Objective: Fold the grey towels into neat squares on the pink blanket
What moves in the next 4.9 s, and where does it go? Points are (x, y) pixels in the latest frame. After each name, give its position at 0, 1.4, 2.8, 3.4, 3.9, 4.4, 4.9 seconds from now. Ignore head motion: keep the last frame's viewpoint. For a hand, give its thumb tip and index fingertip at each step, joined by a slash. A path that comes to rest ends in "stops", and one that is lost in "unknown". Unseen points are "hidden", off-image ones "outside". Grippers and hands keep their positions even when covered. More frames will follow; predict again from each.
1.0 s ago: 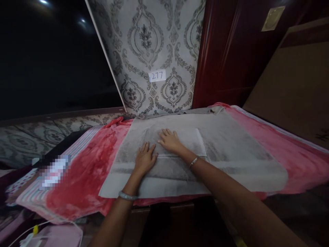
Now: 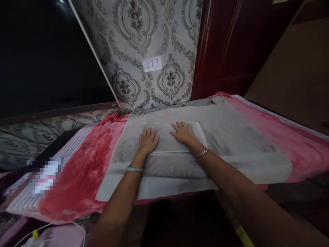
folded grey towel: (170, 148) (170, 148) (169, 147) (169, 150) (180, 146) (190, 142) (171, 152)
left hand: (158, 137)/(155, 130) (156, 153)/(155, 142) (134, 168)/(142, 150) (137, 154)/(142, 148) (145, 129)/(144, 131) (127, 100)/(126, 108) (145, 129)/(142, 131)
right hand: (169, 131)/(171, 125) (186, 159)/(184, 147) (202, 152)/(198, 153) (206, 168)/(197, 154) (208, 162)/(205, 144) (229, 106)/(228, 104) (192, 125)/(192, 123)

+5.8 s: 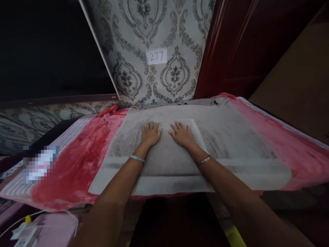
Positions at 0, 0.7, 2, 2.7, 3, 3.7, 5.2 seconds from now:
left hand: (161, 129)/(158, 123) (159, 128)/(157, 123) (151, 129)/(154, 123) (158, 131)/(157, 125) (152, 133)/(149, 126) (154, 137)/(158, 130) (153, 134)/(157, 129)
right hand: (169, 130)/(170, 124) (190, 131)/(192, 125) (188, 125)/(189, 120) (161, 132)/(158, 126) (161, 133)/(158, 126) (161, 132)/(158, 126) (155, 138)/(155, 128)

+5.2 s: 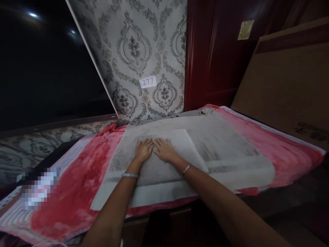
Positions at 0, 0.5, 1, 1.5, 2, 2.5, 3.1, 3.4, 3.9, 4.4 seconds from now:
folded grey towel: (164, 156) (164, 156) (164, 156) (165, 157) (165, 157) (162, 158) (162, 159) (162, 159) (163, 158) (177, 165)
left hand: (151, 146)/(154, 141) (150, 145)/(152, 140) (150, 144)/(150, 140) (139, 150)/(137, 144) (138, 151)/(135, 148) (138, 154)/(134, 148) (137, 155)/(135, 149) (137, 154)/(134, 150) (138, 153)/(134, 147) (150, 165)/(142, 154)
right hand: (153, 150)/(152, 141) (154, 159)/(152, 149) (177, 174)/(170, 163) (192, 155)/(190, 143) (191, 149)/(191, 143) (193, 151)/(193, 143) (193, 153)/(193, 144) (193, 153)/(193, 145) (192, 151)/(191, 143) (209, 150)/(206, 144)

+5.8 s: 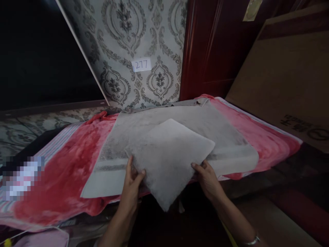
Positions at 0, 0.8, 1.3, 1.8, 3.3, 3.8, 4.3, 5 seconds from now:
folded grey towel: (169, 159) (173, 161) (174, 162) (172, 162) (170, 162) (187, 158) outside hidden
left hand: (146, 169)/(132, 156) (129, 157)/(125, 151) (149, 141)/(148, 139) (156, 138)/(151, 140) (154, 138)/(157, 140) (168, 134)/(169, 135) (325, 120)/(327, 129) outside
right hand: (192, 162)/(193, 158) (198, 167)/(197, 158) (198, 166)/(197, 158) (199, 164)/(197, 157) (198, 160)/(198, 154) (228, 161)/(224, 152) unknown

